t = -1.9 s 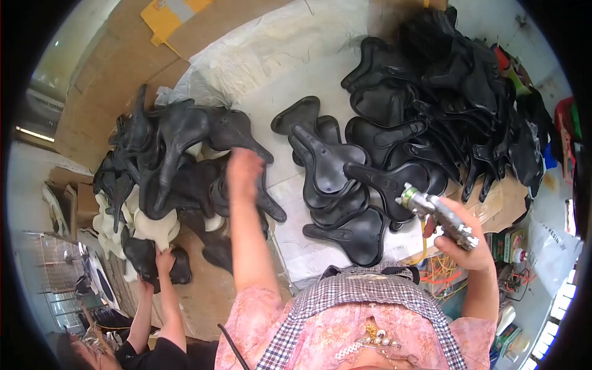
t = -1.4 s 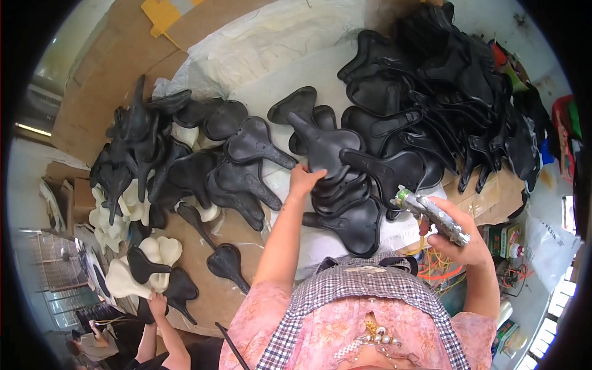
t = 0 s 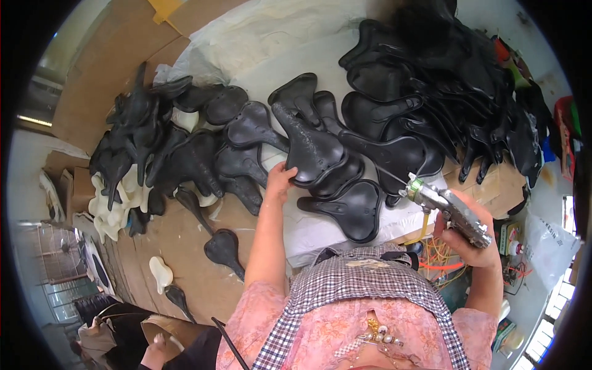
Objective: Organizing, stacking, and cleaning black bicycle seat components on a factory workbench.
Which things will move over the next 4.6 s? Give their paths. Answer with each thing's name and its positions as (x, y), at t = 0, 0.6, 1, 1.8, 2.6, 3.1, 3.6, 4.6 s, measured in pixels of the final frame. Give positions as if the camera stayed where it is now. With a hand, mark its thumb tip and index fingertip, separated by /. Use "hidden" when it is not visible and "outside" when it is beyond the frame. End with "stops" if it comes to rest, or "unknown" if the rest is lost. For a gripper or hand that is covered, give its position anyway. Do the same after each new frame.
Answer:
metal spray gun: (448, 209) (428, 187) (433, 168) (455, 178) (428, 176) (415, 213) (417, 249) (402, 245)
black saddle cover: (326, 109) (322, 107) (293, 89) (290, 122) hidden hidden hidden hidden
black saddle cover: (296, 94) (296, 94) (259, 61) (289, 85) (286, 95) hidden hidden hidden
left hand: (297, 168)/(296, 164) (328, 110)/(303, 102) (276, 83)/(275, 80) (286, 128)/(283, 131) (280, 105)/(282, 99) (261, 101)/(260, 99) (252, 96)/(251, 95) (204, 135)/(206, 135)
right hand: (442, 235)/(443, 196) (425, 211)/(424, 174) (432, 192)/(430, 154) (448, 206)/(450, 163) (416, 191)/(418, 158) (403, 227)/(415, 197) (404, 262)/(420, 234) (389, 257)/(399, 228)

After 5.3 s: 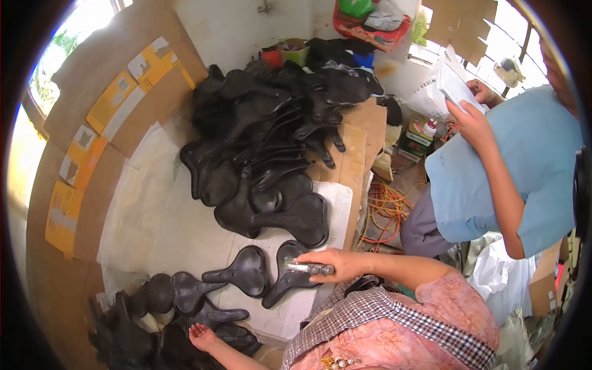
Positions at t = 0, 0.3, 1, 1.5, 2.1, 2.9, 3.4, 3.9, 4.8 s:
metal spray gun: (311, 268) (309, 270) (323, 266) (320, 274) (328, 267) (324, 268) (326, 261) (336, 256) (342, 273)
black saddle cover: (290, 271) (290, 271) (290, 271) (290, 271) (290, 271) (290, 271) (290, 271) (290, 271) (205, 266)
left hand: (187, 331)/(188, 328) (199, 300)/(202, 298) (242, 241)/(240, 245) (242, 241)/(236, 246) (204, 286)/(205, 283) (248, 278)/(242, 281) (245, 281)/(240, 276) (233, 270)/(236, 268) (188, 275)/(182, 277)
right hand: (313, 281)/(297, 262) (312, 283)/(296, 263) (325, 282)/(310, 261) (322, 286)/(307, 267) (331, 282)/(316, 261) (336, 283)/(313, 262) (341, 277)/(313, 256) (344, 271)/(325, 249) (353, 287)/(328, 269)

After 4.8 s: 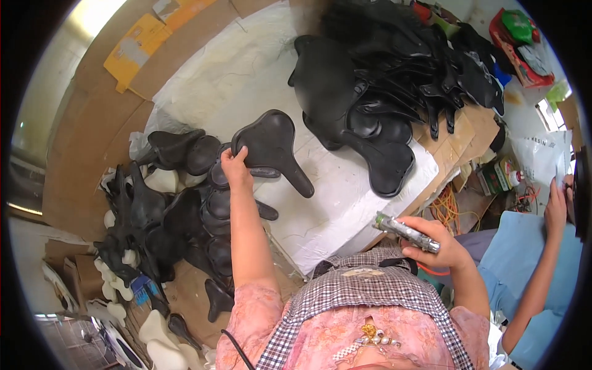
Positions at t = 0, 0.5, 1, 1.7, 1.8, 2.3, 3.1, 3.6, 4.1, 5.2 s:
metal spray gun: (407, 233) (421, 204) (410, 191) (391, 196) (394, 206) (406, 195) (425, 181) (410, 183) (420, 184) (430, 191)
black saddle cover: (270, 146) (210, 132) hidden hidden hidden hidden hidden hidden hidden hidden
black saddle cover: (326, 120) (326, 120) (326, 124) (284, 170) (290, 174) (292, 177) hidden hidden hidden hidden
black saddle cover: (384, 163) (384, 163) (384, 163) (384, 163) (384, 163) (384, 163) (374, 162) (302, 168) hidden hidden
black saddle cover: (311, 99) (311, 99) (311, 99) (311, 99) (311, 99) (311, 99) (311, 99) (311, 99) (311, 99) (241, 126)
left hand: (245, 146)/(236, 146) (183, 164)/(191, 151) (308, 118)/(299, 102) (267, 168)/(260, 167) (268, 171)/(261, 171) (282, 189)/(276, 188) (365, 166)/(363, 159) (288, 166)/(287, 161) (281, 106)/(274, 102) (223, 154)/(225, 145)
right hand: (405, 253)/(399, 221) (418, 228)/(415, 194) (408, 210)/(406, 182) (391, 216)/(386, 184) (392, 223)/(388, 194) (406, 215)/(397, 184) (422, 201)/(421, 172) (410, 210)/(404, 173) (418, 202)/(416, 173) (431, 212)/(425, 181)

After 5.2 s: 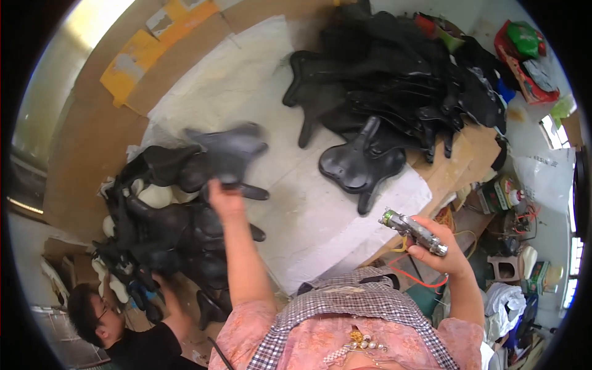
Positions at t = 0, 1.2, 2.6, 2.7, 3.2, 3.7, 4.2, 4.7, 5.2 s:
metal spray gun: (413, 232) (455, 164) (436, 124) (431, 120) (401, 114) (401, 140) (428, 155) (430, 135) (409, 121)
black saddle cover: (350, 162) (309, 161) hidden hidden hidden hidden hidden hidden hidden
black saddle cover: (319, 104) (319, 104) (209, 148) hidden hidden hidden hidden hidden hidden
black saddle cover: hidden (308, 67) (308, 67) (308, 67) (308, 69) (305, 148) (307, 149) (315, 173) (296, 175)
black saddle cover: hidden hidden hidden hidden (314, 61) (305, 129) stops
left hand: (212, 177)/(216, 167) (279, 189)/(272, 179) (231, 169)/(231, 160) (246, 136)/(238, 130) (305, 102)/(298, 100) (272, 191)/(263, 171) (301, 162)/(295, 158) (291, 183)/(293, 181) (278, 188)/(276, 186)
right hand: (411, 253)/(410, 221) (458, 186)/(445, 155) (443, 140)/(427, 117) (436, 134)/(422, 115) (407, 126)/(396, 113) (412, 157)/(392, 132) (435, 176)/(420, 146) (437, 156)/(420, 127) (416, 140)/(397, 115)

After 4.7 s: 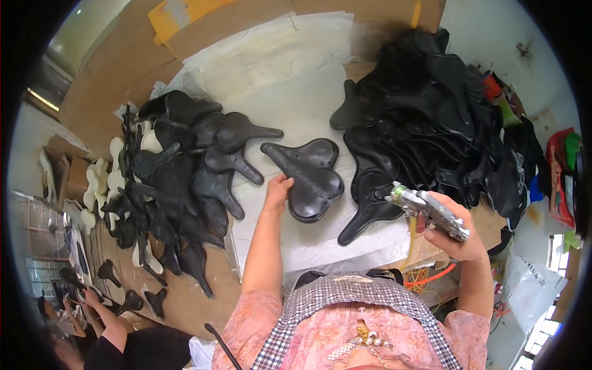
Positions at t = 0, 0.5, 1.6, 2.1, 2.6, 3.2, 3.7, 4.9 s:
metal spray gun: (428, 211) (414, 185) (450, 188) (435, 163) (439, 173) (445, 172) (377, 190) (402, 224)
black saddle cover: (310, 185) (293, 177) hidden hidden hidden hidden hidden hidden
black saddle cover: (353, 109) (353, 109) (361, 102) (312, 134) (267, 167) (267, 167) (267, 167) hidden
black saddle cover: hidden hidden hidden (356, 106) (356, 106) (325, 134) (191, 190) hidden
left hand: (289, 179)/(293, 178) (276, 177)/(276, 175) (353, 97)/(362, 91) (293, 134)/(292, 130) (317, 116)/(318, 125) (303, 156)/(297, 148) (205, 220)/(198, 211) (378, 144)/(374, 148)
right hand: (424, 234)/(423, 199) (412, 209)/(407, 175) (440, 209)/(442, 185) (426, 194)/(427, 159) (433, 196)/(434, 172) (438, 197)/(439, 168) (382, 214)/(374, 180) (401, 222)/(408, 197)

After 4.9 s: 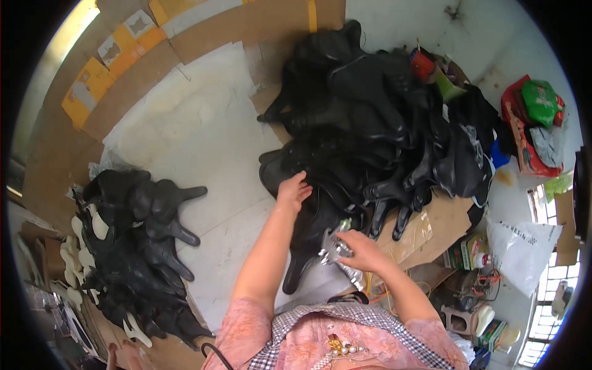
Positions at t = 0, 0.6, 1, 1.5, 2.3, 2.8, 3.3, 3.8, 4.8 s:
metal spray gun: (340, 254) (333, 253) (333, 253) (333, 253) (333, 253) (333, 253) (333, 253) (333, 253) (345, 300)
black saddle cover: (365, 88) (365, 88) (321, 112) (290, 114) hidden hidden hidden hidden hidden
black saddle cover: (287, 171) (285, 172) (282, 177) (283, 177) (230, 268) stops
black saddle cover: hidden hidden hidden hidden (194, 195) (175, 207) stops
black saddle cover: hidden hidden hidden hidden (194, 139) (181, 157) (187, 144) (209, 171) (209, 171)
left hand: (303, 173)/(303, 176) (308, 160)/(306, 154) (286, 169)/(291, 165) (300, 161)/(303, 150) (199, 200)/(187, 193) (167, 276)/(156, 273) (171, 287)/(158, 269) (159, 281)/(157, 289) (155, 258)/(149, 255)
right hand: (343, 249)/(344, 222) (325, 154)/(326, 149) (330, 144)/(319, 129) (307, 173)/(313, 139) (274, 124)/(278, 118) (199, 158)/(185, 154) (195, 151)/(181, 152) (283, 198)/(280, 187) (342, 319)/(342, 286)

